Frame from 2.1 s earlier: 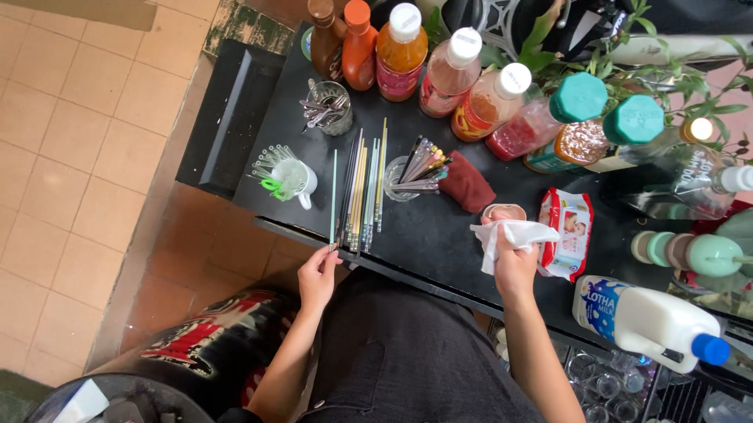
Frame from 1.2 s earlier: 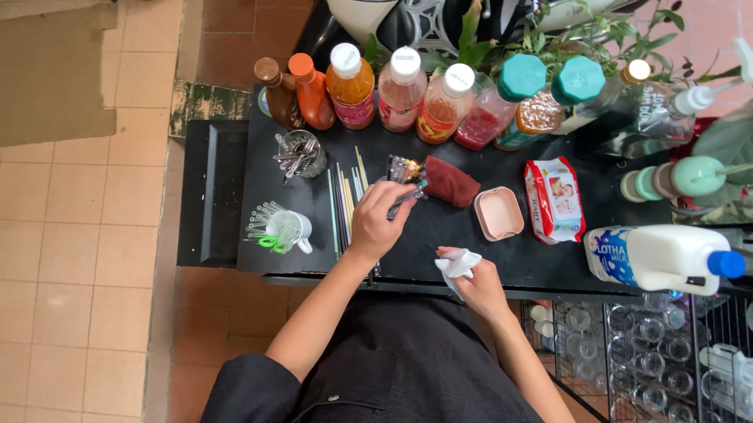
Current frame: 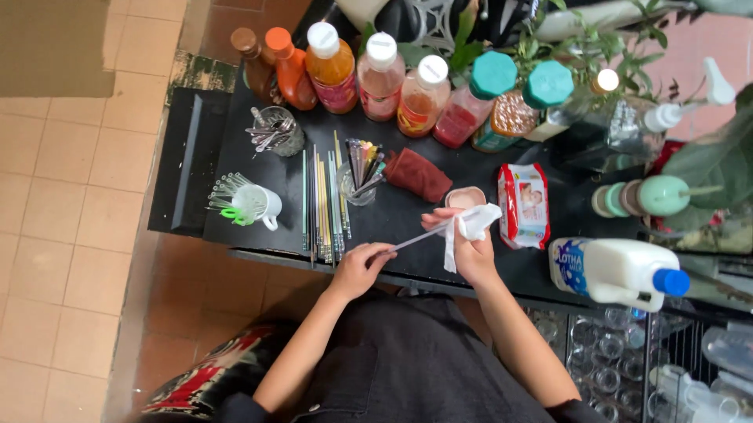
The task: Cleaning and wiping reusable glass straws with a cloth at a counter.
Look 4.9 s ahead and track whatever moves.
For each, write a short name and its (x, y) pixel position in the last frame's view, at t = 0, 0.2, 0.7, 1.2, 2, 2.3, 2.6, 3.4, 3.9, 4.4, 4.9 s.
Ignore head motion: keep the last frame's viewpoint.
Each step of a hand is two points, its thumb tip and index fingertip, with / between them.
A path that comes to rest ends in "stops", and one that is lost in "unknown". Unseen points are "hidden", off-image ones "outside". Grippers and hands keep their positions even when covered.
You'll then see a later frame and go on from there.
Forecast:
white wet wipe: (469, 227) (448, 241) (405, 243) (412, 249) (428, 239) (423, 236) (417, 238) (428, 241) (433, 236) (425, 242) (434, 238)
lavender straw-like stick: (418, 239) (417, 238) (395, 236) (395, 237) (405, 233) (401, 230) (401, 231) (406, 231) (412, 223) (409, 225) (443, 222)
left hand: (388, 256)/(391, 248) (406, 244)/(406, 238) (396, 245)/(395, 241) (396, 242)/(395, 237) (403, 237)/(402, 232) (400, 239)/(399, 234) (398, 240)/(398, 237) (404, 238)/(402, 238) (410, 239)/(411, 233) stops
right hand: (457, 219)/(440, 209) (435, 231)/(424, 224) (406, 250)/(391, 227) (408, 248)/(399, 228) (415, 238)/(407, 219) (414, 235)/(409, 209) (409, 237)/(405, 210) (419, 236)/(416, 202) (424, 236)/(415, 210) (420, 243)/(414, 214) (422, 230)/(431, 217)

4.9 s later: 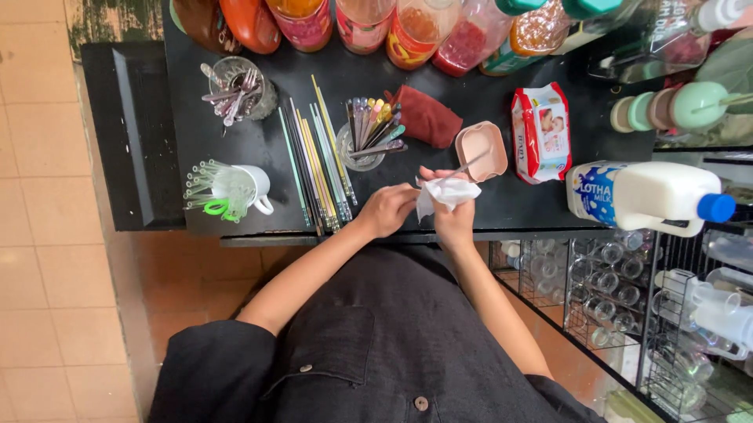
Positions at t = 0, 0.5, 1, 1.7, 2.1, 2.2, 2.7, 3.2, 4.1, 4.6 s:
white wet wipe: (445, 194) (492, 170) (484, 140) (473, 160) (445, 161) (409, 165) (489, 133) (391, 166) (468, 150) (467, 146)
lavender straw-like stick: (453, 174) (434, 189) (402, 178) (391, 173) (405, 165) (400, 159) (387, 159) (398, 137) (309, 161) (236, 167)
left hand: (416, 203)/(420, 194) (383, 225)/(383, 210) (331, 229)/(340, 213) (318, 200)/(326, 187) (328, 200)/(333, 184) (340, 200)/(341, 184) (310, 198)/(312, 190) (333, 202)/(328, 195) (240, 201)/(248, 191) (173, 211)/(169, 194)
right hand: (431, 186)/(439, 171) (496, 155)/(491, 135) (488, 116)/(484, 99) (461, 142)/(459, 122) (439, 148)/(443, 125) (396, 157)/(398, 134) (489, 113)/(482, 101) (366, 173)/(361, 155) (467, 132)/(479, 107) (463, 128)/(462, 111)

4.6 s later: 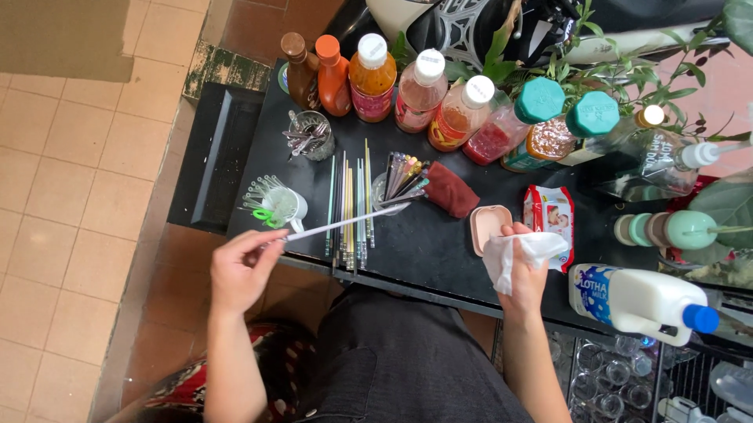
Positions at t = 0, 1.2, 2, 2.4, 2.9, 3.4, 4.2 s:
white wet wipe: (518, 255) (490, 260) (444, 283) (456, 259) (490, 267) (458, 275) (402, 280)
lavender straw-like stick: (341, 223) (344, 202) (349, 206) stops
black straw-like stick: hidden hidden (318, 182) (392, 246) (433, 263) (426, 257) (354, 212)
left hand: (280, 245)/(284, 231) (348, 257)/(354, 227) (292, 184)/(290, 176) (364, 256)/(358, 257) (425, 267)/(429, 260) (421, 267)/(418, 263) (373, 259)/(374, 275)
right hand: (517, 239)/(516, 226) (476, 254)/(476, 239) (440, 275)/(436, 259) (481, 248)/(454, 212) (483, 245)/(470, 229) (447, 262)/(449, 253) (414, 293)/(415, 286)

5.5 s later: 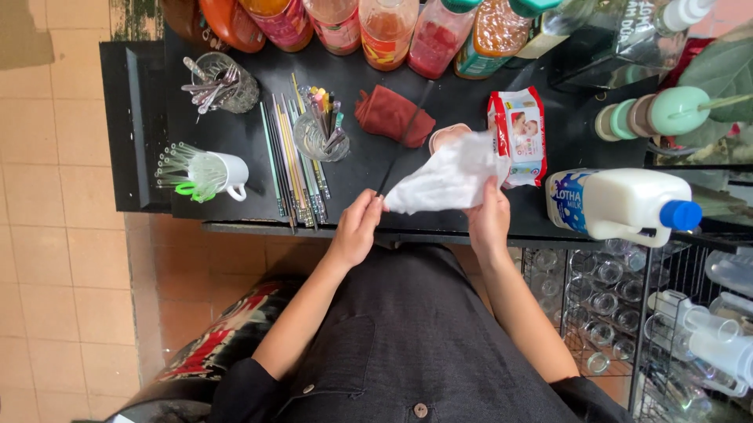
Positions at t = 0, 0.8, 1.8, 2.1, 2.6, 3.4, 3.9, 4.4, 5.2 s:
white wet wipe: (447, 179) (408, 153) (403, 188) (403, 181) (382, 185) (386, 191) (399, 184) (401, 188) (407, 191)
black straw-like stick: (400, 146) (390, 154) (389, 194) (423, 192) (402, 205) (375, 194) (390, 187) stops
left hand: (383, 205)/(383, 211) (351, 195)/(355, 210) (392, 198)/(392, 193) (395, 196)/(397, 187) (385, 197)/(389, 189) (391, 194)/(384, 190) (398, 194)/(389, 185) stops
right hand: (495, 178)/(470, 174) (383, 188)/(384, 186) (416, 205)/(410, 195) (414, 196)/(409, 186) (390, 200)/(385, 186) (394, 204)/(389, 192) (407, 200)/(404, 186) (407, 203)/(403, 190) (402, 197)/(407, 188)

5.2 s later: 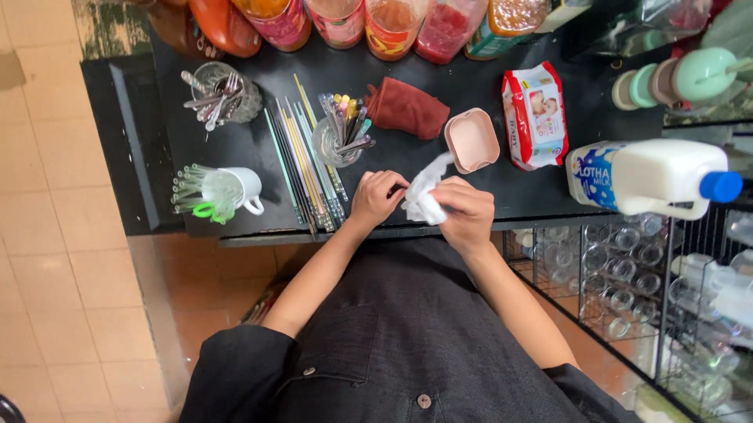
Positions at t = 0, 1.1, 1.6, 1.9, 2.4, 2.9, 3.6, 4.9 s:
white wet wipe: (425, 194) (412, 179) (398, 196) (425, 193) (426, 197) (422, 186) (426, 187) (445, 181)
black straw-like stick: (406, 188) (408, 189) (400, 224) (402, 191) (403, 190) (399, 194) (400, 193) (414, 188)
right hand: (420, 200)/(426, 192) (422, 195)/(417, 182) (405, 211)/(399, 199) (424, 203)/(424, 195) (423, 206)/(424, 205) (420, 202)/(418, 200) (422, 198)/(423, 193) (443, 193)/(442, 188)

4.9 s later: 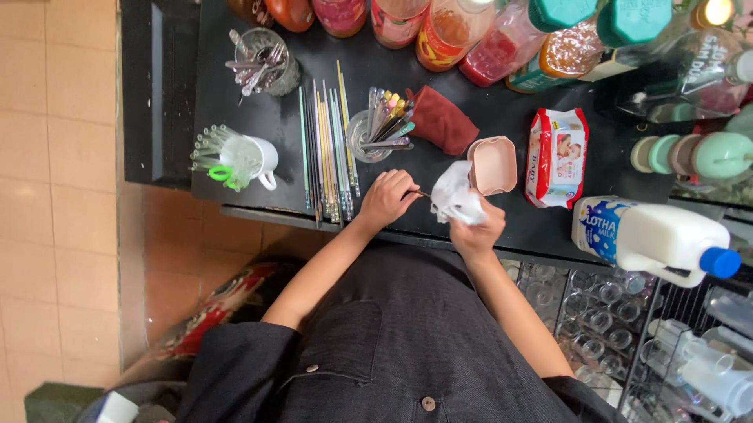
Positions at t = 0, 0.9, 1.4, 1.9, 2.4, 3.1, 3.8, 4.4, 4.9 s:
white wet wipe: (456, 195) (415, 196) (434, 203) (446, 210) (442, 204) (513, 179) (489, 159) (469, 178) (391, 216)
black straw-like stick: (424, 195) (423, 216) (415, 198) (426, 194) (417, 194) (410, 204) (349, 155) (339, 164) (321, 180)
pale blue straw-like stick: hidden hidden hidden hidden hidden hidden hidden (403, 105) (285, 177)
left hand: (420, 196)/(410, 191) (404, 196)/(411, 194) (418, 196)/(423, 194) (421, 194)/(426, 191) (411, 194)/(416, 191) (409, 203)/(410, 201) (354, 204)/(345, 197) (400, 113)/(397, 96) (191, 225)/(183, 215)
right hand: (451, 205)/(452, 201) (420, 216)/(420, 203) (439, 214)/(439, 203) (448, 219)/(451, 212) (429, 216)/(436, 207) (500, 195)/(500, 185) (485, 183)/(479, 180) (467, 198)/(459, 189) (395, 230)/(386, 226)

